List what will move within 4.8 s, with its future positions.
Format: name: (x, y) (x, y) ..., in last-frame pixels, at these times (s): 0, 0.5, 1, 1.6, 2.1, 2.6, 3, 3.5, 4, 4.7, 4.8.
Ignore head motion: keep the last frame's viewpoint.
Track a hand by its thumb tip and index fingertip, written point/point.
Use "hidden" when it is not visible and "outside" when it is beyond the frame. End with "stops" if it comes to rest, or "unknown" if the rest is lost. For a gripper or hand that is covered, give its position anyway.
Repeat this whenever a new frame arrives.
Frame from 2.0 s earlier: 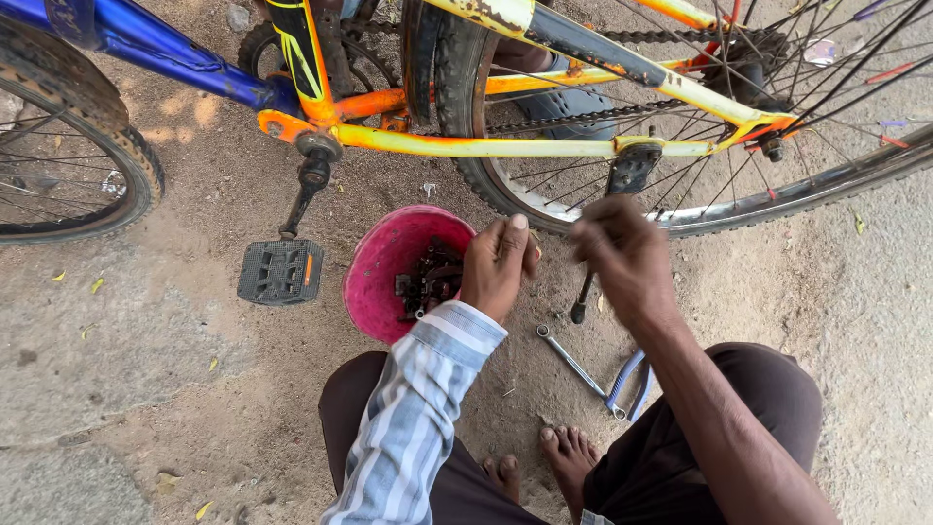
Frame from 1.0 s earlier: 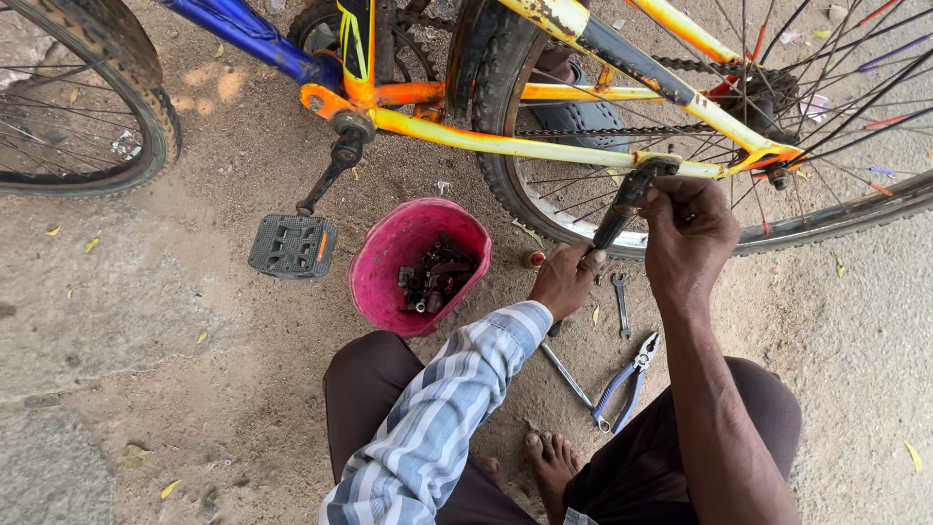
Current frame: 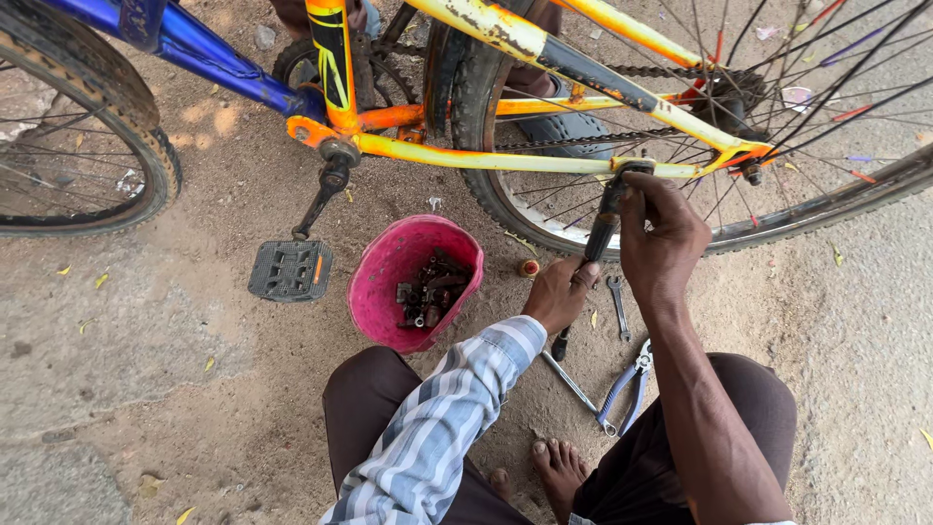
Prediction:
black bicycle kickstand: (595, 249) (581, 255) (593, 261) (572, 266) (578, 268) (577, 263) (584, 270) (587, 262) (573, 271) stops
left hand: (604, 257)/(593, 276) (592, 265)/(586, 288) (602, 285)/(594, 297) (578, 296)/(567, 298) (581, 296)/(574, 296) (579, 303)/(571, 302) (594, 305)/(581, 320) (589, 305)/(591, 303) (567, 322)/(564, 315) (587, 284)/(576, 248) (596, 279)/(584, 230)
right hand: (633, 191)/(633, 173) (619, 201)/(618, 198) (613, 198)/(620, 199) (609, 198)/(624, 191) (602, 207)/(637, 167) (601, 206)/(635, 166) (604, 203)/(631, 163) (603, 199)/(629, 160) (600, 193)/(631, 166) (600, 194)/(626, 161) (602, 197)/(646, 175)

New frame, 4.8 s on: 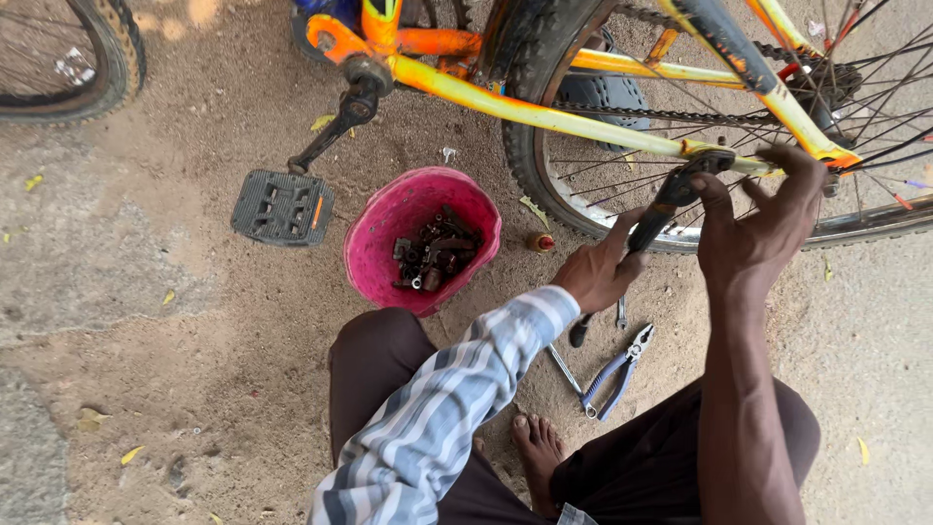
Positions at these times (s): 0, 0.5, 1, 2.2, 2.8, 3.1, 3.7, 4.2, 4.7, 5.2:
black bicycle kickstand: (637, 242) (632, 206) (648, 213) (659, 209) (657, 207) (657, 209) (655, 208) (654, 212) (660, 211) (654, 203)
left hand: (644, 258)/(640, 205) (642, 224)/(632, 191) (656, 226)/(644, 198) (660, 233)/(654, 202) (653, 237)/(648, 203) (658, 232)/(650, 203) (646, 237)/(648, 202) (653, 242)/(649, 207) (664, 234)/(650, 207) (663, 218)/(646, 205)
right hand: (703, 175)/(758, 158) (712, 168)/(705, 183) (705, 172)/(709, 184) (709, 171)/(704, 194) (711, 174)/(710, 190) (726, 171)/(714, 191) (703, 174)/(708, 184) (702, 181)/(712, 187) (718, 172)/(725, 199) (731, 155)/(698, 190)

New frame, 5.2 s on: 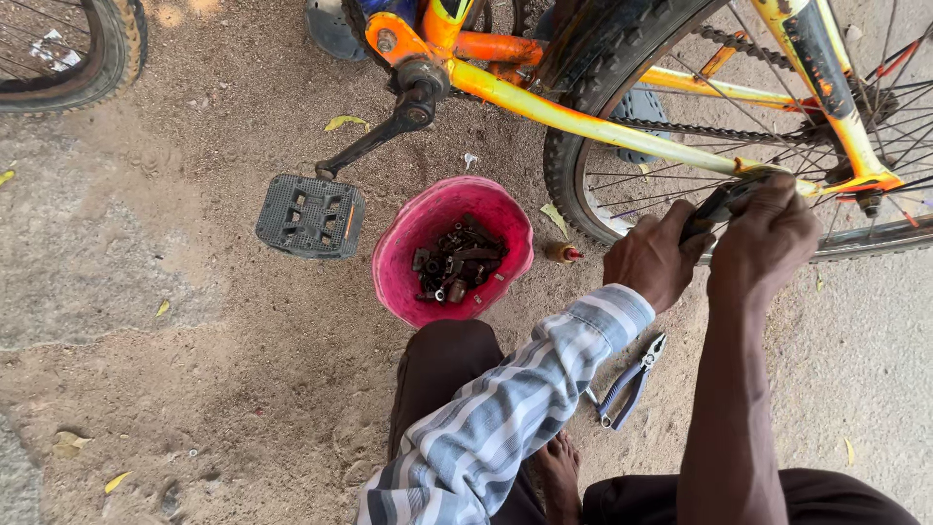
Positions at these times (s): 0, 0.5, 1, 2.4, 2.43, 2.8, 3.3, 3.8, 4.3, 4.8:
black bicycle kickstand: (700, 220) (708, 212) (709, 214) (719, 211) (719, 211) (710, 216) (715, 210) (723, 210) (722, 232) (706, 256)
left hand: (711, 236)/(692, 221) (716, 228)/(693, 227) (713, 241)/(696, 225) (721, 233)/(709, 206) (720, 233)/(708, 206) (718, 233)/(707, 212) (711, 233)/(707, 213) (718, 231)/(705, 211) (701, 238)/(710, 201) (685, 177)/(676, 153)
right hand: (784, 176)/(745, 208) (762, 196)/(769, 203) (805, 179)/(772, 204) (766, 207)/(772, 209) (767, 206)/(771, 209) (789, 182)/(758, 212) (779, 198)/(775, 216) (781, 235)/(796, 227) (759, 213)/(766, 219) (607, 365)/(623, 365)

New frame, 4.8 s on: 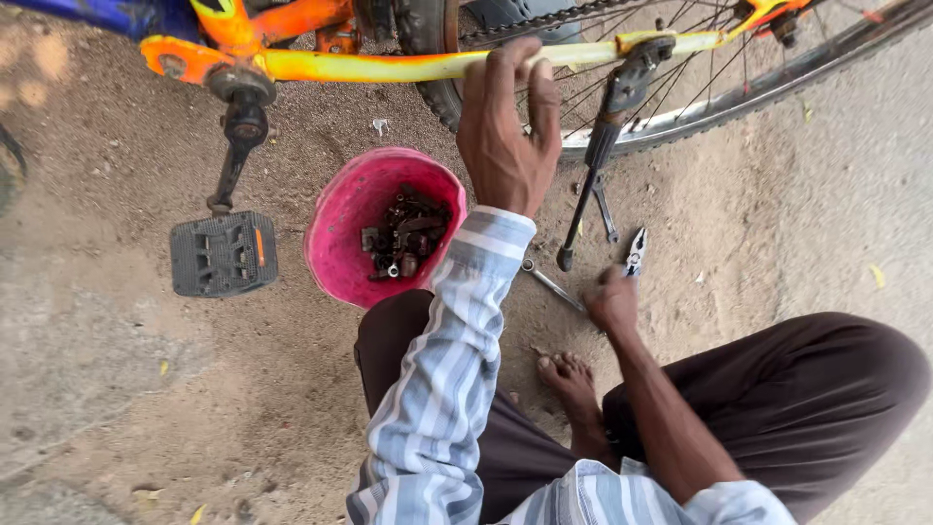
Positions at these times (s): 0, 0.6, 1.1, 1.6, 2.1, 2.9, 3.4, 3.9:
blue-handled pliers: (631, 267) (684, 218) (704, 140) (677, 147) (713, 130) (712, 144) (707, 125) (711, 142)
left hand: (547, 72)/(531, 47) (633, 75)/(624, 36) (639, 92)/(638, 26) (619, 95)/(626, 39) (643, 89)/(638, 27) (639, 90)/(635, 25) (644, 83)/(626, 39) (646, 89)/(628, 36)
right hand: (580, 277)/(597, 271) (662, 279)/(669, 239) (747, 208)/(724, 165) (708, 233)/(680, 201) (762, 214)/(738, 170) (742, 234)/(731, 163) (754, 210)/(735, 151) (742, 238)/(731, 166)

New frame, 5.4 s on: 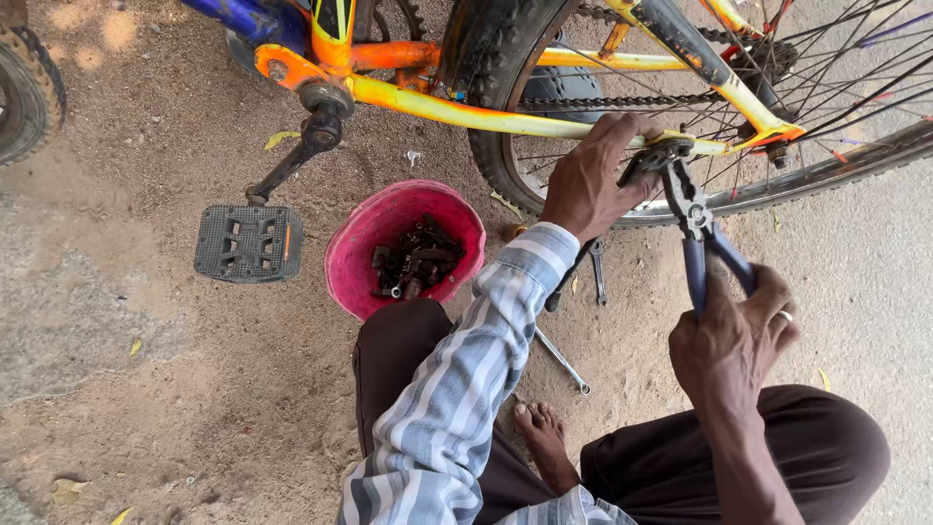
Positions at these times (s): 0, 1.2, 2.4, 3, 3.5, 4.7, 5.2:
blue-handled pliers: (700, 230) (695, 227) (695, 229) (670, 229) (670, 226) (677, 235) (654, 227)
left hand: (652, 176)/(648, 135) (652, 177)/(647, 136) (651, 179)/(647, 135) (642, 176)/(649, 125) (638, 179)/(636, 131) (641, 186)/(635, 134) (629, 173)/(637, 132)
right hand: (710, 326)/(714, 256) (690, 296)/(698, 261) (680, 296)/(702, 258) (663, 298)/(643, 288) (668, 300)/(678, 255) (682, 318)/(684, 250) (638, 312)/(632, 267)

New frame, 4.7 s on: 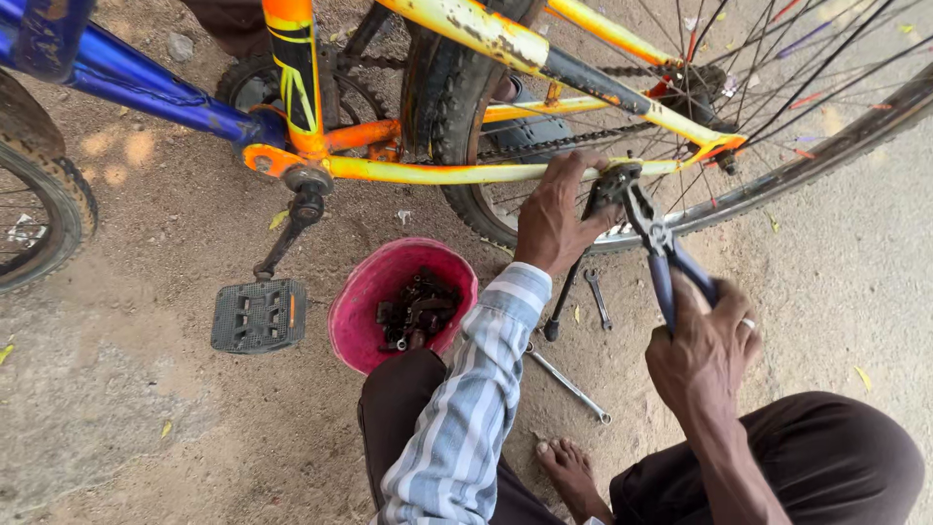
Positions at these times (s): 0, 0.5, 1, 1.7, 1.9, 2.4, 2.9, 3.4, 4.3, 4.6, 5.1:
blue-handled pliers: (662, 251) (636, 247) (648, 247) (654, 253) (649, 248) (620, 250) (638, 250) (633, 258) (636, 249) (622, 247) (638, 247)
right hand: (684, 333)/(672, 265) (634, 332)/(623, 288) (666, 329)/(660, 274) (672, 331)/(665, 274) (676, 327)/(664, 265) (625, 332)/(608, 294) (657, 319)/(649, 268) (638, 338)/(637, 286) (648, 324)/(648, 269) (619, 326)/(606, 290) (651, 325)/(649, 269)

